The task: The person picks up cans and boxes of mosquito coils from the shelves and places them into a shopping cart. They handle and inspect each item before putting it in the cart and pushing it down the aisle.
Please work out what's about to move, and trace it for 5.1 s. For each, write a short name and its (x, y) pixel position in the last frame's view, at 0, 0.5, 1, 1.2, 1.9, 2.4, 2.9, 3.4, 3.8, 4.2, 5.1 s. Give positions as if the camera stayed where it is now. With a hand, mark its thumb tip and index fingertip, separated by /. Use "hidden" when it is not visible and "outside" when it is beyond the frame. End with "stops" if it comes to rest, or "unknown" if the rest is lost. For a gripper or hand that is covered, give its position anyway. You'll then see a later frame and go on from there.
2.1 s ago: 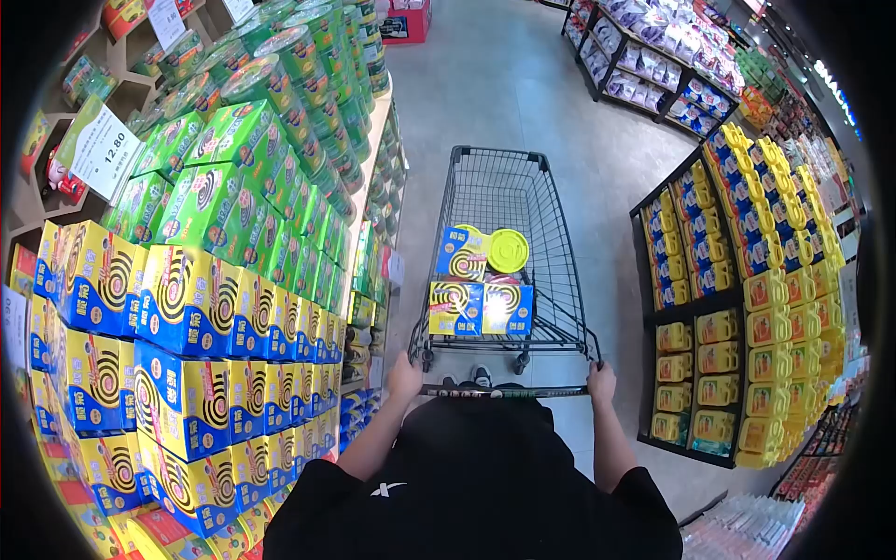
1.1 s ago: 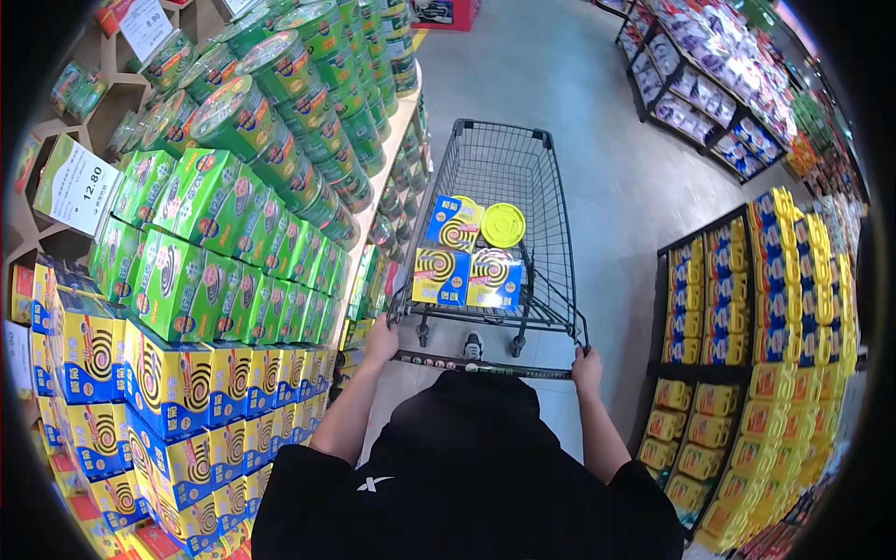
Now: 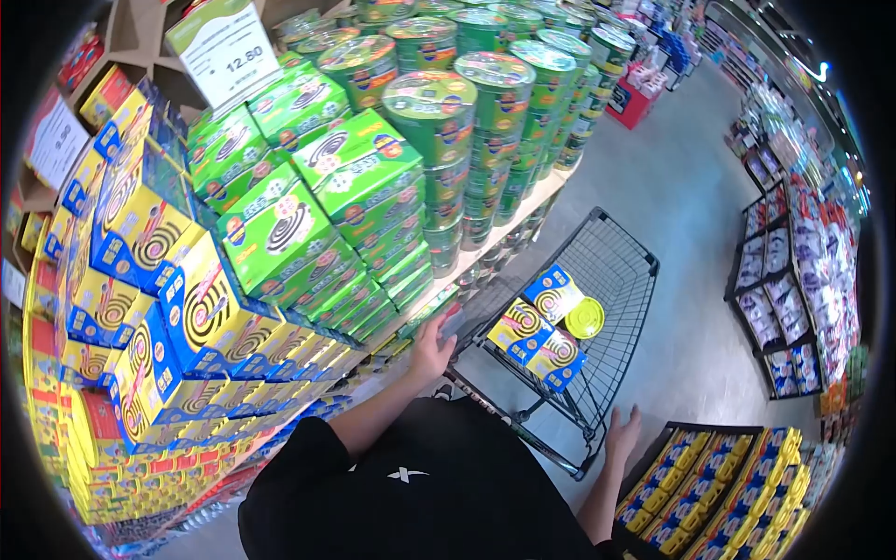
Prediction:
green mosquito coil box: (280, 231) (280, 231) (280, 231) (280, 231) (280, 231) (281, 236) (292, 252) (311, 273) (415, 343) (523, 378) (598, 319)
left hand: (454, 338)/(443, 315) (340, 325)/(285, 307) (347, 324)/(284, 308) (346, 324)/(284, 309) (335, 330)/(272, 313) (334, 314)/(273, 302) (352, 336)/(292, 321) (359, 370)/(315, 349) (373, 399)/(352, 349) (501, 382)/(483, 333) (447, 348)/(436, 331)
right hand: (616, 411)/(637, 406) (379, 295)/(387, 242) (389, 248)/(389, 199) (388, 262)/(379, 210) (346, 285)/(348, 235) (346, 291)/(346, 243) (362, 286)/(367, 248) (358, 262)/(367, 256) (469, 346)/(465, 311) (543, 391)/(550, 361) (607, 327)/(609, 324)

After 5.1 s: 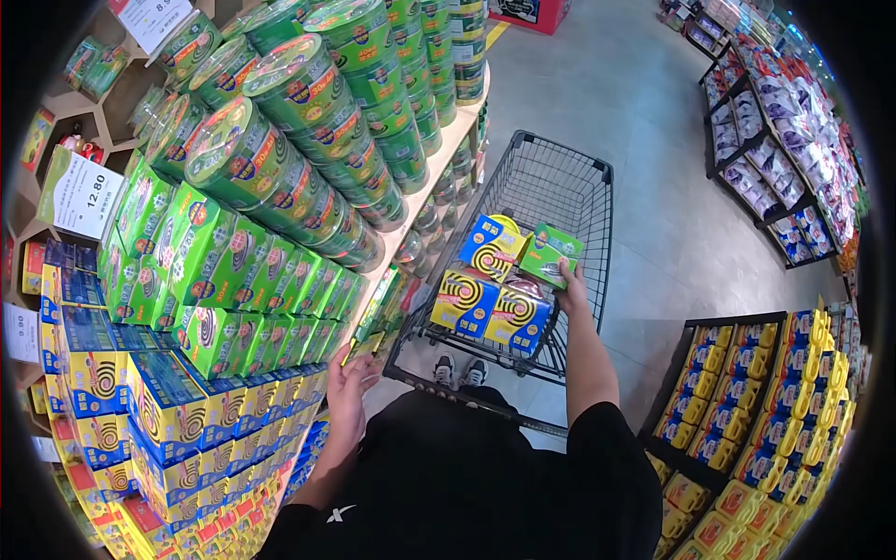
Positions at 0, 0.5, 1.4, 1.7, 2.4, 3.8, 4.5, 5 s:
green mosquito coil box: (193, 241) (193, 241) (193, 253) (228, 327) (497, 257) (484, 253) stops
left hand: (359, 364)/(349, 347) (365, 361)/(354, 340) (172, 305)/(169, 290) (202, 406)/(186, 359) (377, 368)/(354, 326) (415, 360)/(397, 338) (252, 154)/(179, 151) (236, 161)/(196, 160)
right hand: (563, 263)/(568, 256) (554, 268)/(561, 263) (231, 303)/(243, 237) (311, 414)/(302, 361) (515, 275)/(519, 255) (581, 381)/(604, 370) (583, 404)/(595, 401) (582, 404)/(594, 402)

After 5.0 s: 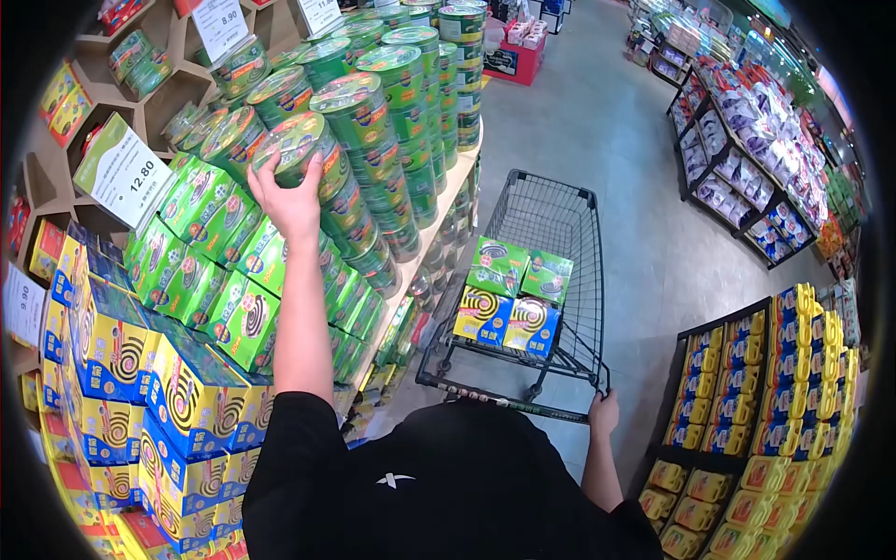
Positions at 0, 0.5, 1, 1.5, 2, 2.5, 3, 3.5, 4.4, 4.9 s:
round green mosquito coil can: (298, 153) (481, 287) (566, 301) (550, 276) stops
round green mosquito coil can: (351, 108) (351, 108) (351, 108) (351, 108) (351, 108) (349, 110) (348, 107) (438, 200) (505, 321) (475, 317)
left hand: (318, 158)/(276, 154) (485, 338)/(467, 288) (515, 361)/(511, 310) (450, 360)/(432, 324) (452, 350)/(433, 316) (377, 146)/(321, 117) (380, 104)/(333, 92) (453, 241)/(424, 188) (491, 326)/(486, 307) (461, 314)/(460, 298)
right hand: (598, 395)/(608, 392) (564, 335)/(547, 315) (584, 312)/(578, 302) (561, 281)/(561, 275) (558, 286)/(560, 284) (580, 327)/(589, 320) (585, 369)/(593, 361) (562, 350)/(562, 336) (526, 330)/(530, 316) (489, 325)/(498, 311)

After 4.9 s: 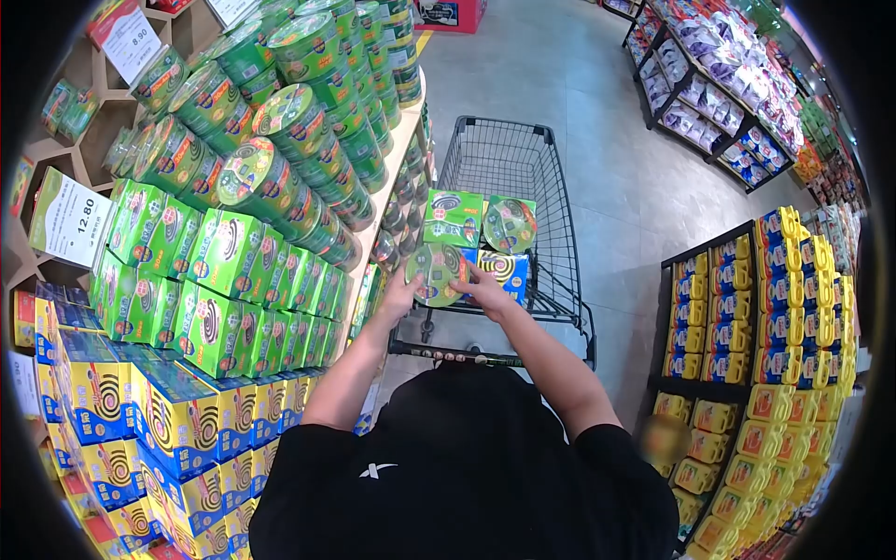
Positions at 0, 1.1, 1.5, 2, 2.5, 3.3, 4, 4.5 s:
black wire shopping cart: (497, 241) (501, 236) (497, 227) (502, 204) (513, 174) (517, 154) (525, 132) (525, 132)
green mosquito coil box: (511, 220) (511, 218) (511, 205) (516, 184) (526, 154) (537, 137) (537, 130) (537, 130)
green mosquito coil box: (454, 218) (454, 218) (457, 204) (467, 174) (478, 145) (488, 132) (492, 111) (492, 111)
round green mosquito coil can: (510, 225) (510, 227) (512, 214) (517, 186) (526, 157) (535, 142) (535, 132) (535, 132)
round green mosquito coil can: (437, 274) (437, 276) (441, 261) (450, 223) (458, 190) (470, 175) (474, 146) (474, 146)
left hand: (421, 274)/(418, 258) (403, 328)/(400, 334) (403, 314)/(400, 318) (409, 270)/(403, 272) (418, 232)/(413, 240) (435, 202)/(431, 210) (335, 33)/(270, 34) (325, 32)/(281, 39)
right hand: (451, 281)/(461, 264) (583, 343)/(591, 347) (587, 329)/(593, 334) (590, 302)/(593, 308) (592, 269)/(595, 275) (600, 259)/(603, 257) (600, 251)/(602, 251) (599, 251)/(604, 251)

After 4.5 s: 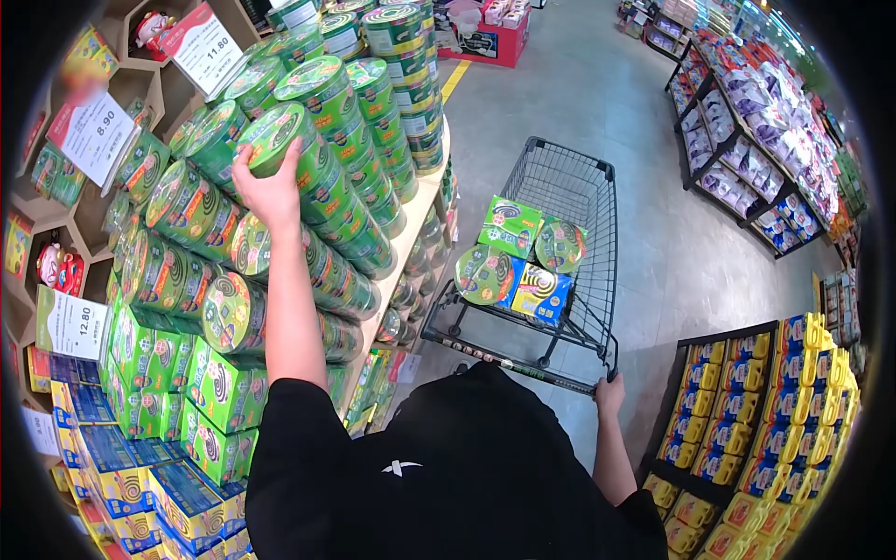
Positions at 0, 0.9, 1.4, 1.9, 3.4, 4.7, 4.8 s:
round bright green mosquito coil can: (280, 143) (534, 324) (567, 292) (544, 295) stops
left hand: (297, 142)/(248, 148) (525, 370)/(527, 317) (465, 316)/(447, 286) (453, 326)/(436, 294) unknown
right hand: (605, 379)/(610, 378) (567, 330)/(546, 322) (583, 304)/(579, 299) (559, 301)/(560, 291) stops

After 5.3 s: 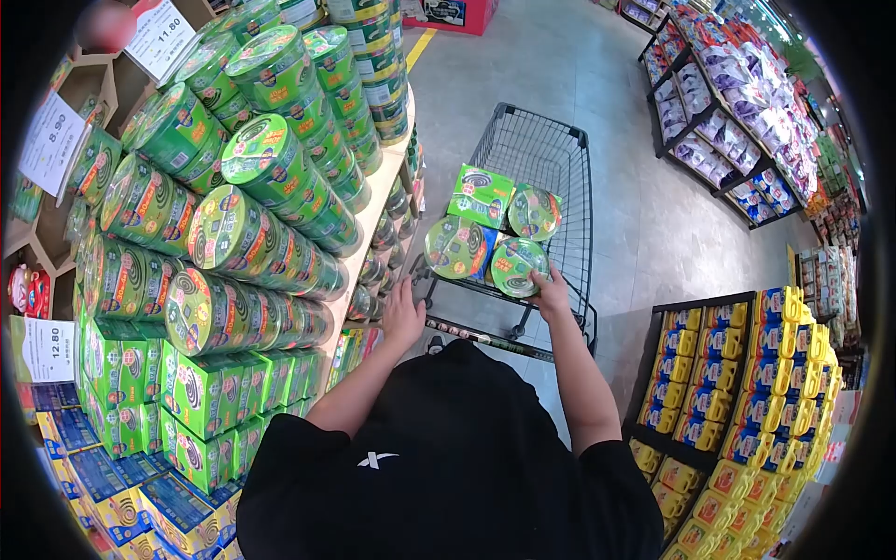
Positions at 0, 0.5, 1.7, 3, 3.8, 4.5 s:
black wire shopping cart: (521, 224) (521, 224) (548, 225) (566, 243) (565, 264) (562, 252)
green mosquito coil box: (535, 210) (535, 210) (565, 210) (575, 213) (566, 254) (565, 242)
green mosquito coil box: (480, 195) (480, 195) (517, 204) (564, 262) (592, 315) (608, 295)
round green mosquito coil can: (533, 214) (533, 214) (568, 210) (603, 232) (602, 263) (604, 241)
round green mosquito coil can: (456, 248) (456, 248) (514, 261) (603, 314) (648, 329) (659, 292)
round bright green mosquito coil can: (518, 267) (519, 268) (570, 264) (632, 274) (646, 278) (647, 243)
left hand: (421, 303)/(407, 276) (411, 296)/(395, 279) (479, 334)/(472, 318) (431, 302)/(428, 293) (449, 272)/(444, 253) unknown
right hand: (533, 269)/(541, 258) (550, 331)/(568, 314) (546, 336)/(550, 340) (638, 349)/(643, 347) (526, 323)/(530, 323) (550, 316)/(555, 311)

